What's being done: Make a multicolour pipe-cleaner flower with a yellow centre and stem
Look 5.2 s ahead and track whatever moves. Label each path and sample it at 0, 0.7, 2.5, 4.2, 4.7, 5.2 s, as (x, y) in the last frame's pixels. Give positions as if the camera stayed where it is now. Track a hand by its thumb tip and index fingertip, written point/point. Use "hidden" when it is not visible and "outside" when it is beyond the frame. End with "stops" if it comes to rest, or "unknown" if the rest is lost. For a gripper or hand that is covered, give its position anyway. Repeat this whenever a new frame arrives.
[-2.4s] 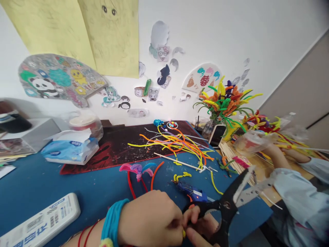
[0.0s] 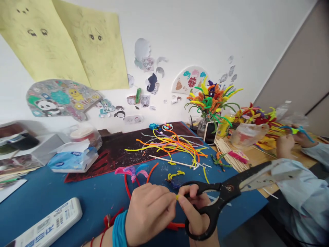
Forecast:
black-handled scissors: (230, 189) (225, 197) outside (272, 200) (252, 187) (266, 206)
small yellow pipe-cleaner coil: (177, 198) (178, 206) outside hidden hidden hidden
left hand: (171, 199)/(177, 200) (151, 193)/(140, 204) unknown
right hand: (178, 194)/(190, 200) (185, 201)/(192, 210) outside outside/(241, 244) (237, 219)/(228, 204) outside/(236, 238)

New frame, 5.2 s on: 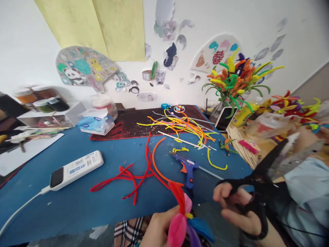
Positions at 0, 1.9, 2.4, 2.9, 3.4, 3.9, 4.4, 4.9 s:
black-handled scissors: (260, 178) (238, 197) (241, 196) (228, 175) (216, 173) (207, 176) (207, 170) (207, 170)
small yellow pipe-cleaner coil: hidden (197, 219) (196, 216) (192, 200) (182, 195) (183, 197) (183, 199) (183, 196)
right hand: (220, 206)/(223, 197) (199, 219)/(208, 214) (200, 217)/(210, 212) (194, 197)/(203, 194) (184, 193)/(191, 190) (182, 193)/(189, 192) (184, 194)/(191, 190) (184, 195)/(192, 193)

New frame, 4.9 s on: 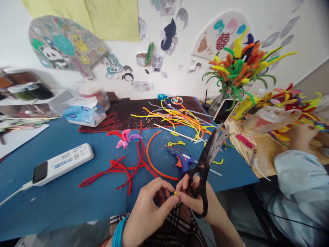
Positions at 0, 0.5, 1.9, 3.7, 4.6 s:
black-handled scissors: (203, 167) (201, 167) (168, 195) hidden (145, 160)
small yellow pipe-cleaner coil: (176, 193) (173, 190) (165, 187) (160, 184) (150, 175)
left hand: (177, 195)/(175, 198) (169, 186)/(169, 193) (159, 189)/(159, 202) (156, 181)/(156, 194) (149, 174)/(149, 185)
right hand: (176, 192)/(185, 190) (174, 192)/(182, 188) (157, 232)/(157, 231) unknown

